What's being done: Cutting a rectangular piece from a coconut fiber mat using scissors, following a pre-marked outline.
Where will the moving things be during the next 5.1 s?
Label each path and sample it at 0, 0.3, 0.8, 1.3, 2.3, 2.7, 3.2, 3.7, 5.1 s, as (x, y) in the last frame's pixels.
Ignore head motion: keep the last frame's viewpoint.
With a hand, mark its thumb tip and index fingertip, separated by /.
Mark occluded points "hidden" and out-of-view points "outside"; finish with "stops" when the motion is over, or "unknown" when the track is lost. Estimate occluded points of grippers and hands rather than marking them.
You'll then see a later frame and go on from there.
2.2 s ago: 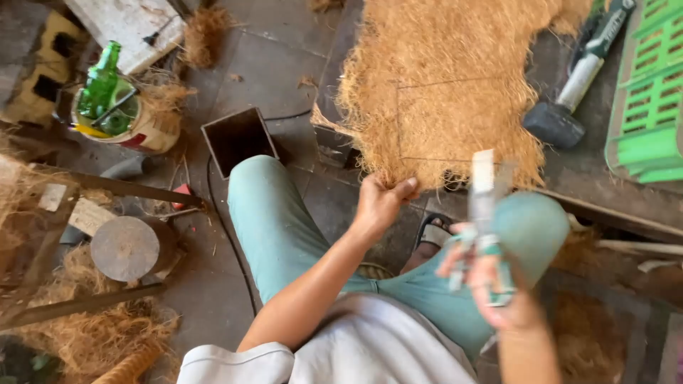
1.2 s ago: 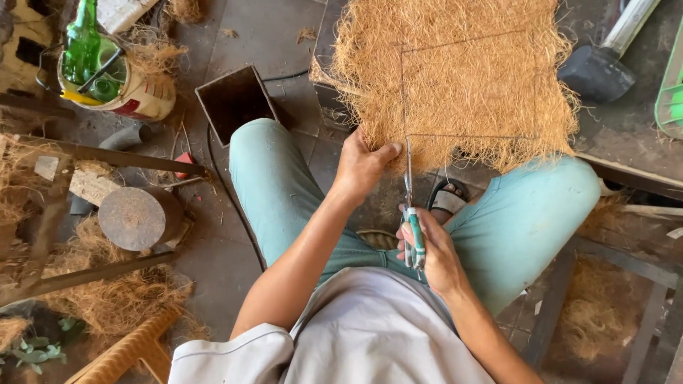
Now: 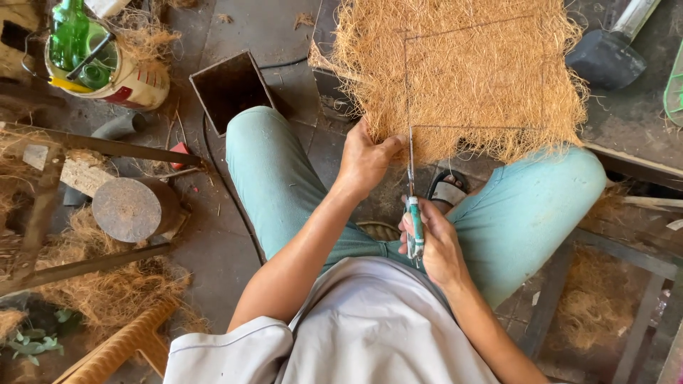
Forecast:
green-handled scissors: (413, 199) (414, 197) (415, 194) (420, 193) (409, 182) (410, 184) (411, 183) (411, 184) (412, 176)
coconut fiber mat with marked outline: (457, 59) (459, 59) (463, 70) (466, 78) (445, 71) (445, 71) (449, 74) (451, 73) (454, 80)
left hand: (409, 140)/(387, 115) (404, 139)/(393, 124) (406, 149)/(400, 137) (413, 164)/(405, 154) (397, 146)/(387, 142) (397, 146)/(388, 140) (400, 149)/(393, 140) (395, 125)/(371, 111) (393, 141)/(380, 126)
right hand: (406, 217)/(404, 201) (406, 217)/(406, 199) (408, 215)/(409, 198) (416, 214)/(415, 198) (406, 203)/(401, 192) (404, 206)/(404, 191) (408, 204)/(405, 191) (405, 206)/(403, 191) (406, 198)/(405, 185)

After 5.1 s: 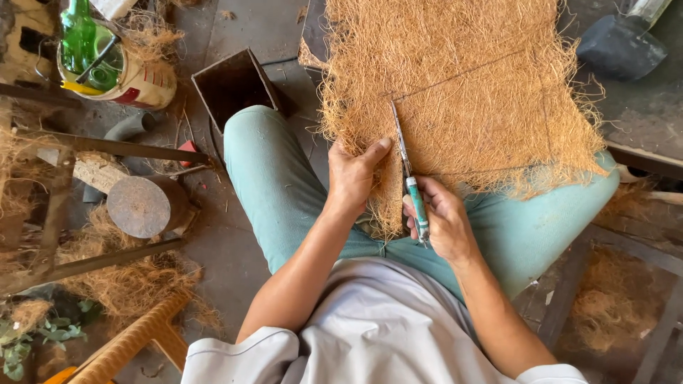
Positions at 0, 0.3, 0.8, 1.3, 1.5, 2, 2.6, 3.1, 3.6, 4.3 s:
green-handled scissors: (410, 178) (408, 181) (416, 202) (405, 182) (406, 183) (434, 226) (547, 209) (549, 201) (439, 211) (499, 212)
coconut fiber mat with marked outline: (448, 80) (444, 74) (442, 71) (438, 69) (439, 70) (446, 66) (474, 57) (372, 56) (393, 43) (392, 32)
left hand: (388, 144)/(375, 129) (387, 147)/(376, 137) (380, 133)/(374, 133) (380, 133)/(379, 132) (378, 134)/(377, 132) (344, 115)/(330, 101) (395, 10)/(399, 6) (330, 89)/(315, 73) (390, 134)/(396, 135) (438, 189)/(452, 167)
right hand: (404, 201)/(403, 187) (406, 204)/(406, 188) (418, 224)/(410, 213) (399, 202)/(396, 195) (399, 201)/(396, 194) (456, 254)/(435, 235) (522, 250)/(533, 207) (530, 232)/(531, 193) (444, 234)/(428, 210) (490, 231)/(483, 204)

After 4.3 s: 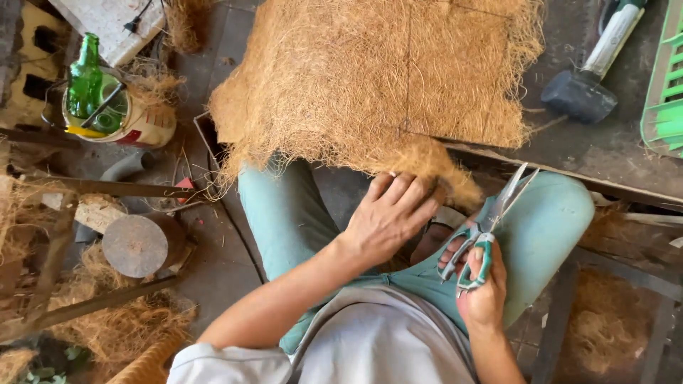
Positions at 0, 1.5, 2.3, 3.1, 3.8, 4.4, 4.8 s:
green-handled scissors: (483, 231) (415, 199) (417, 193) stops
coconut fiber mat with marked outline: (374, 75) (376, 70) (382, 71) (386, 74) (389, 73) stops
left hand: (423, 213)/(435, 192) (375, 158)/(374, 152) (380, 162)/(382, 154) (382, 164)/(384, 156) (380, 167)/(383, 160) stops
right hand: (476, 251)/(468, 224) (409, 219)/(412, 199) (408, 212)/(413, 193) stops

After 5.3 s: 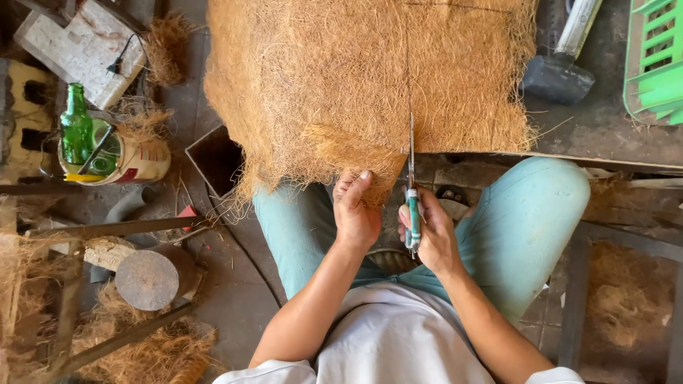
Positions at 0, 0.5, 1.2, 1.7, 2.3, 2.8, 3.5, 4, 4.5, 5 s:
green-handled scissors: (412, 189) (410, 192) (410, 184) (410, 178) (410, 173) (410, 174) (411, 166) (414, 165) (416, 156) (419, 146)
coconut fiber mat with marked outline: (365, 80) (362, 78) (367, 76) (369, 80) (370, 80) (374, 76) stops
right hand: (403, 210)/(405, 191) (401, 213)/(403, 194) (401, 208)/(402, 190) (401, 199)/(401, 184) (402, 192)/(400, 178) (399, 194)/(403, 178) (402, 187)/(403, 174) (401, 186)/(403, 172) (404, 176)/(419, 164) (407, 163)/(418, 153)

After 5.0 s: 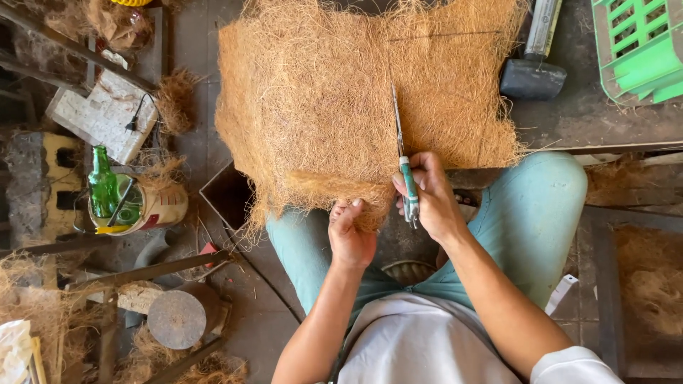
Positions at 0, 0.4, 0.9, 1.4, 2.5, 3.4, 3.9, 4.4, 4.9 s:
green-handled scissors: (403, 159) (404, 155) (402, 156) (402, 150) (414, 132) (414, 124) (413, 117) stops
left hand: (356, 205)/(355, 194) (358, 196)/(355, 200) (357, 196)/(352, 203) (357, 201)/(355, 203) (373, 185)/(370, 188) (373, 190)/(370, 194) (373, 190)/(370, 194) (374, 193)/(373, 191) (376, 194)/(376, 189)
right hand: (394, 176)/(405, 165) (395, 171)/(406, 162) (392, 174)/(404, 164) (393, 166)/(406, 157) (406, 148)/(415, 142) (404, 139)/(414, 133) (401, 132)/(413, 125) (400, 135)/(413, 126) (402, 129)/(414, 122)

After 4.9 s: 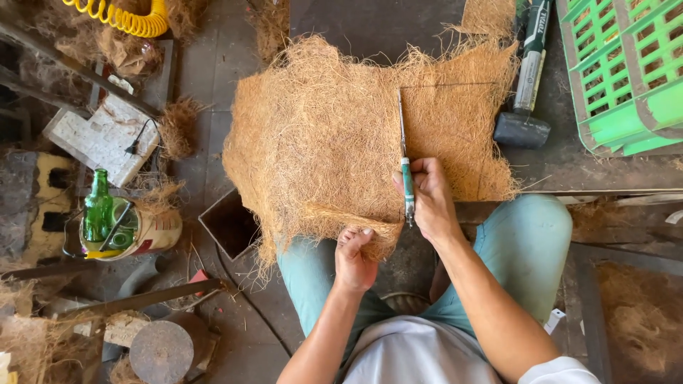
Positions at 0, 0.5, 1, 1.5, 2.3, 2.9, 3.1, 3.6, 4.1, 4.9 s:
green-handled scissors: (404, 160) (408, 160) (406, 161) (409, 164) (409, 164) (413, 184) (444, 224) (505, 237) (546, 231) (524, 210)
coconut fiber mat with marked outline: (360, 139) (361, 138) (363, 138) (366, 139) (366, 141) (363, 142) (356, 142) (366, 159) (368, 157) (365, 148)
left hand: (368, 231)/(368, 226) (367, 230)/(367, 228) (364, 232)/(362, 230) (366, 231)/(359, 237) (366, 229)/(356, 239) (357, 217)/(350, 228) (356, 204)/(354, 211) (483, 308)/(487, 289) (490, 258)/(473, 246) (453, 181)/(458, 192)
right hand: (394, 173)/(405, 167) (400, 175)/(404, 169) (397, 178)/(401, 170) (399, 180)/(404, 172) (396, 177)/(402, 170) (414, 194)/(407, 192) (448, 250)/(441, 229) (497, 258)/(504, 232) (530, 248)/(540, 225) (507, 230)/(517, 209)

